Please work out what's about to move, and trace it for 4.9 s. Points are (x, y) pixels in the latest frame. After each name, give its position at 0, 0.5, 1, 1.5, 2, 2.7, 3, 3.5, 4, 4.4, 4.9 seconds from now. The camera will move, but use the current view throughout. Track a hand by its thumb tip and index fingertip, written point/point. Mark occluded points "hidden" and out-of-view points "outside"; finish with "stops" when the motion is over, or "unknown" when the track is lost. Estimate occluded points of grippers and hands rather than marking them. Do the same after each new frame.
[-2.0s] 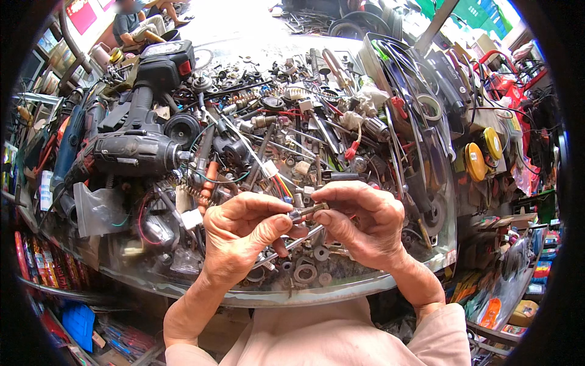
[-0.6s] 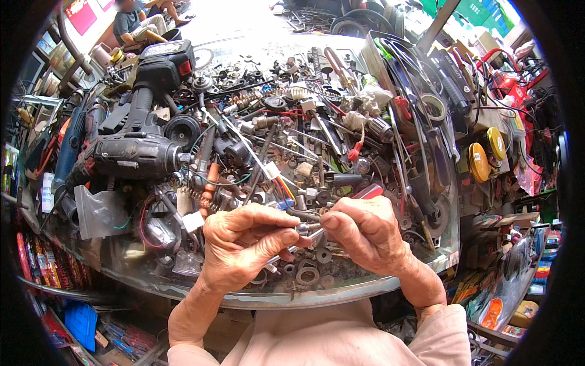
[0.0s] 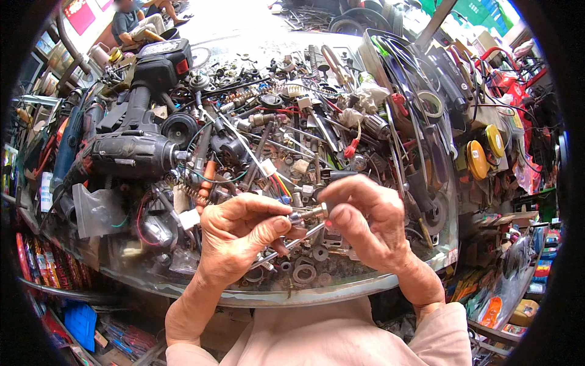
right hand: (329, 212)/(326, 201) (321, 221)/(328, 211) (324, 211)/(326, 203) (319, 225)/(327, 206) (321, 217)/(328, 210) (316, 229)/(323, 211) (317, 228)/(327, 211) (318, 227)/(325, 214) (321, 228)/(329, 212) (321, 222)/(325, 211) (314, 232)/(323, 210)

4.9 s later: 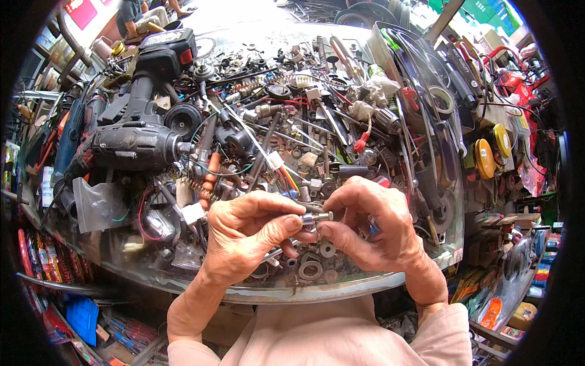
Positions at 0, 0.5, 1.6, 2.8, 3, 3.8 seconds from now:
small hex-head bolt: (324, 217) (324, 218) (248, 185) (308, 233) (298, 224) hidden
small silver threaded sleeve: (307, 220) (307, 220) (250, 193) (303, 238) hidden hidden
silver open-end wrench: hidden hidden hidden hidden (430, 141) (466, 139)
left hand: (295, 221)/(300, 209) (295, 220)/(300, 208) (234, 187)/(244, 162) (299, 241)/(308, 226) (286, 226)/(299, 215) (282, 196)/(292, 196)
right hand: (322, 229)/(332, 206) (335, 212)/(339, 212) (359, 220)/(362, 199) (333, 236)/(347, 223) (441, 135)/(441, 139) (478, 154)/(480, 160)

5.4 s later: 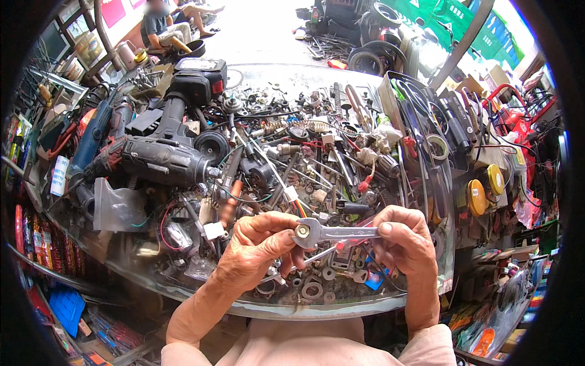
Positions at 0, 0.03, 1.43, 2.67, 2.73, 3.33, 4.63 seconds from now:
small hex-head bolt: (303, 231) (302, 231) (292, 212) (292, 214) (288, 207) (290, 204) (280, 200)
silver open-end wrench: (346, 233) (345, 233) (329, 239) (340, 214) (336, 213) (297, 249) (320, 241)
left hand: (288, 236)/(303, 223) (288, 236)/(303, 223) (282, 222)/(295, 208) (277, 216)/(295, 215) (270, 214)/(287, 217) (285, 213)/(298, 219) (269, 206)/(282, 213)
right hand: (385, 224)/(377, 229) (384, 224)/(376, 228) (354, 264)/(352, 242) (374, 188)/(378, 193) (380, 207)/(383, 210) (311, 285)/(312, 268) (330, 270)/(337, 252)

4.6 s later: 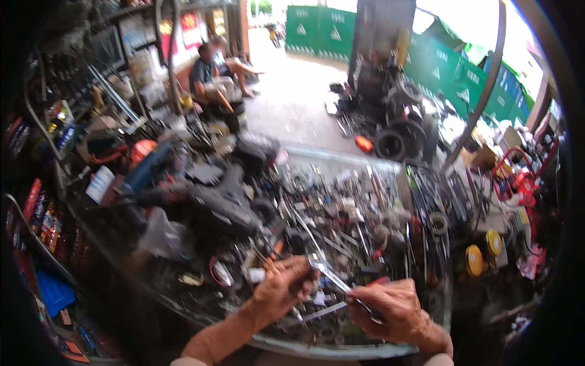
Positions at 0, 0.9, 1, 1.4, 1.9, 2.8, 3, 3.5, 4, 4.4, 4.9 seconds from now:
small hex-head bolt: (314, 260) (324, 282) (322, 281) (297, 255) (316, 273) (350, 303) (345, 304) (319, 267) (319, 270) (323, 275) (339, 292)
silver open-end wrench: (345, 287) (324, 251) (334, 250) (344, 261) (341, 290) (344, 274) (349, 267) (365, 262) (382, 288) (410, 304) (410, 319)
left hand: (305, 263)/(314, 270) (318, 284)/(322, 293) (319, 279)/(324, 286) (290, 257)/(300, 256) (274, 248)/(283, 264) (338, 314)/(346, 302) (337, 310)/(346, 299) (311, 275)/(321, 266) (308, 274)/(318, 271) (315, 278)/(324, 275) (331, 296)/(339, 292)
right hand: (349, 308)/(356, 295) (325, 213)/(337, 214) (342, 222)/(348, 218) (367, 277)/(369, 258) (346, 331)/(345, 305) (317, 251)/(334, 254) (335, 231)/(342, 242) (402, 251)/(378, 251) (419, 253)/(399, 273) (424, 252)/(414, 288) (395, 309)/(395, 298)

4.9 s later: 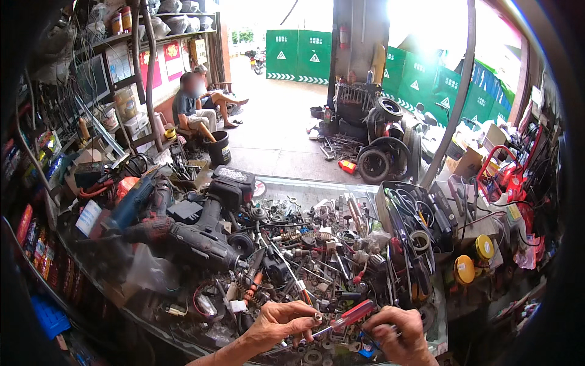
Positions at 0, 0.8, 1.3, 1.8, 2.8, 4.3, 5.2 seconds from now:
small hex-head bolt: (318, 317) (325, 331) (328, 328) (327, 331) (330, 334) (330, 321) (331, 323)
silver open-end wrench: (388, 337) hidden hidden (348, 346) (349, 345) (353, 337) (350, 337)
left hand: (309, 321)/(318, 317) (315, 327)/(319, 322) (316, 330)/(323, 324) (314, 327)/(322, 314) (318, 332)/(322, 326) (313, 321)/(312, 316) (315, 323)/(313, 316)
right hand: (370, 329)/(370, 318) (322, 339)/(328, 327) (327, 336)/(332, 323) (327, 337)/(331, 326) (325, 340)/(329, 329) (336, 331)/(339, 314) (334, 330)/(339, 314)

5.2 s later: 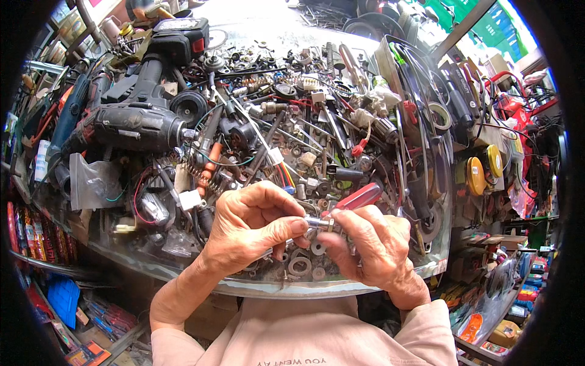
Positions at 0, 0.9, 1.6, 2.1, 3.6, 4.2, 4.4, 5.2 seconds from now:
small silver threaded sleeve: (313, 222) (316, 227) (314, 232) (319, 238) (318, 232) (324, 232) (312, 225) (312, 216)
left hand: (302, 224)/(299, 210) (303, 227)/(304, 218) (302, 231)/(304, 217) (307, 233)/(309, 212) (310, 224)/(320, 215) (314, 228)/(323, 216) (301, 228)/(308, 212) (297, 220)/(301, 203)
right hand: (330, 234)/(339, 210) (316, 245)/(330, 210) (321, 248)/(327, 231) (323, 250)/(324, 232) (324, 246)/(322, 228) (322, 240)/(327, 222) (318, 232)/(319, 213) (329, 233)/(336, 207)

